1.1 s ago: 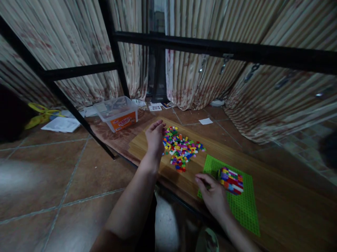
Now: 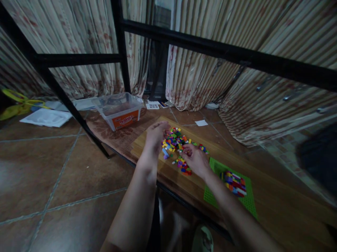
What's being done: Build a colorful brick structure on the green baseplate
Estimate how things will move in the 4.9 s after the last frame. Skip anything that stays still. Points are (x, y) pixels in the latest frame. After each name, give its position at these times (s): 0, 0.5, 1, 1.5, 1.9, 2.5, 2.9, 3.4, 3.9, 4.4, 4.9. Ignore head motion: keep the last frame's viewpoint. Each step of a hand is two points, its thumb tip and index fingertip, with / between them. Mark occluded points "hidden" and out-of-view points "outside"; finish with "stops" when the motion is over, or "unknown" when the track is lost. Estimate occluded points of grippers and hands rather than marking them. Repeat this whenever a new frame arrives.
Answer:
long white brick: hidden (212, 165) (231, 179) (236, 183) (234, 177) (231, 175) (230, 175) (230, 175) (232, 177) (231, 179) (234, 186)
small white brick: hidden hidden (231, 170) (237, 175) (233, 169) (231, 168) (228, 167) (228, 168) (231, 170) (231, 172) (235, 179)
left hand: (168, 124)/(169, 124) (220, 162)/(215, 159) (238, 177)/(233, 174) (243, 183)/(239, 180) (240, 177)/(234, 174) (235, 174)/(231, 171) (232, 173)/(229, 171) (233, 173)/(230, 171) (237, 176)/(231, 173) (237, 179)/(231, 175) (239, 184)/(236, 181)
right hand: (180, 153)/(182, 148) (214, 169)/(217, 160) (236, 172)/(230, 171) (244, 176)/(237, 176) (271, 189)/(266, 187) (247, 193)/(243, 192) (245, 191)/(242, 193) (248, 194)/(241, 194) (247, 195)/(241, 194) (247, 195)/(239, 194) (263, 200)/(254, 195)

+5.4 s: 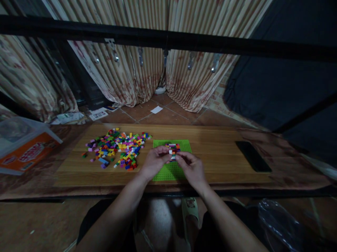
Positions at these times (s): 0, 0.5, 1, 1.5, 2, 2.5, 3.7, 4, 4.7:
long white brick: (173, 157) (176, 160) (166, 153) (172, 166) (174, 169) (174, 169) (174, 171) (173, 170) (170, 155)
small white brick: (171, 152) (175, 154) (181, 155) hidden hidden hidden hidden hidden hidden
left hand: (174, 156)/(172, 153) (177, 158)/(179, 155) (167, 151)/(167, 149) (173, 168)/(179, 160) (174, 171)/(180, 159) (175, 171)/(179, 159) (173, 174)/(180, 156) (173, 172)/(180, 160) (175, 159)/(175, 152)

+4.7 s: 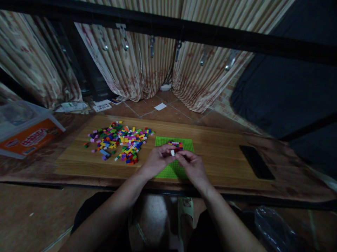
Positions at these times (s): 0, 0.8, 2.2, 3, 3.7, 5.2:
long white brick: (173, 153) hidden (172, 164) (170, 152) (172, 153) (171, 162)
right hand: (176, 155)/(175, 157) (182, 156)/(181, 156) (179, 153)/(182, 152) (176, 156)/(175, 157) (184, 152)/(183, 154) (176, 155)/(182, 153)

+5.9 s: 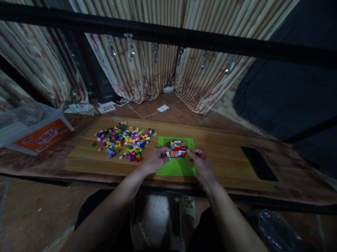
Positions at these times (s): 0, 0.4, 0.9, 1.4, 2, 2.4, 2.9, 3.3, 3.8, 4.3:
long white brick: (168, 154) (168, 153) (168, 152) (172, 151) (183, 149) (175, 151) (175, 151) (177, 148) stops
left hand: (169, 159)/(173, 154) (170, 158)/(174, 154) (169, 157)/(173, 154) (174, 153)/(174, 151) (170, 149)/(171, 148) (168, 149)/(169, 151) (172, 150)/(172, 154) stops
right hand: (186, 150)/(190, 154) (179, 150)/(184, 150) (179, 150)/(184, 147) (182, 151)/(180, 149) (186, 151)/(182, 150) (178, 152)/(174, 150) (179, 152)/(175, 148) (181, 150)/(179, 146) (179, 149)/(183, 144) (178, 149)/(182, 144)

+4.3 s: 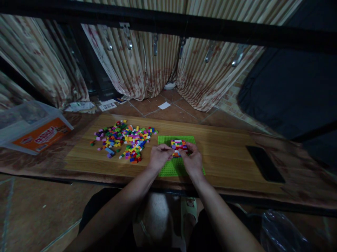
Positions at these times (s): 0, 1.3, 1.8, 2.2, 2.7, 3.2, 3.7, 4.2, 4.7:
small green brick: hidden (155, 133) (155, 133) (163, 138) (177, 147) (179, 151) (186, 145) (173, 148) (174, 148)
left hand: (175, 150)/(173, 152) (144, 142)/(146, 138) (154, 135)/(155, 131) (155, 134)/(157, 132) (180, 151)/(179, 147) (180, 150)/(179, 149) (170, 143)/(171, 139) (172, 146)/(170, 146) (176, 149)/(172, 149)
right hand: (180, 149)/(184, 143) (188, 147)/(188, 145) (187, 147)/(186, 145) (187, 145)/(188, 144) (179, 149)/(179, 146) (179, 150)/(177, 149) (187, 145)/(185, 140) (177, 149)/(173, 148) (178, 149)/(174, 147)

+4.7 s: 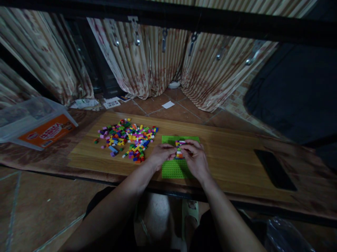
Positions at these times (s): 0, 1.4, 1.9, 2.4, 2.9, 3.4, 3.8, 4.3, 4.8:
left hand: (181, 149)/(176, 150) (176, 153)/(177, 153) (177, 151)/(177, 153) (176, 152)/(178, 154) (176, 154)/(179, 155) (175, 154)/(179, 156) (176, 149)/(177, 151) stops

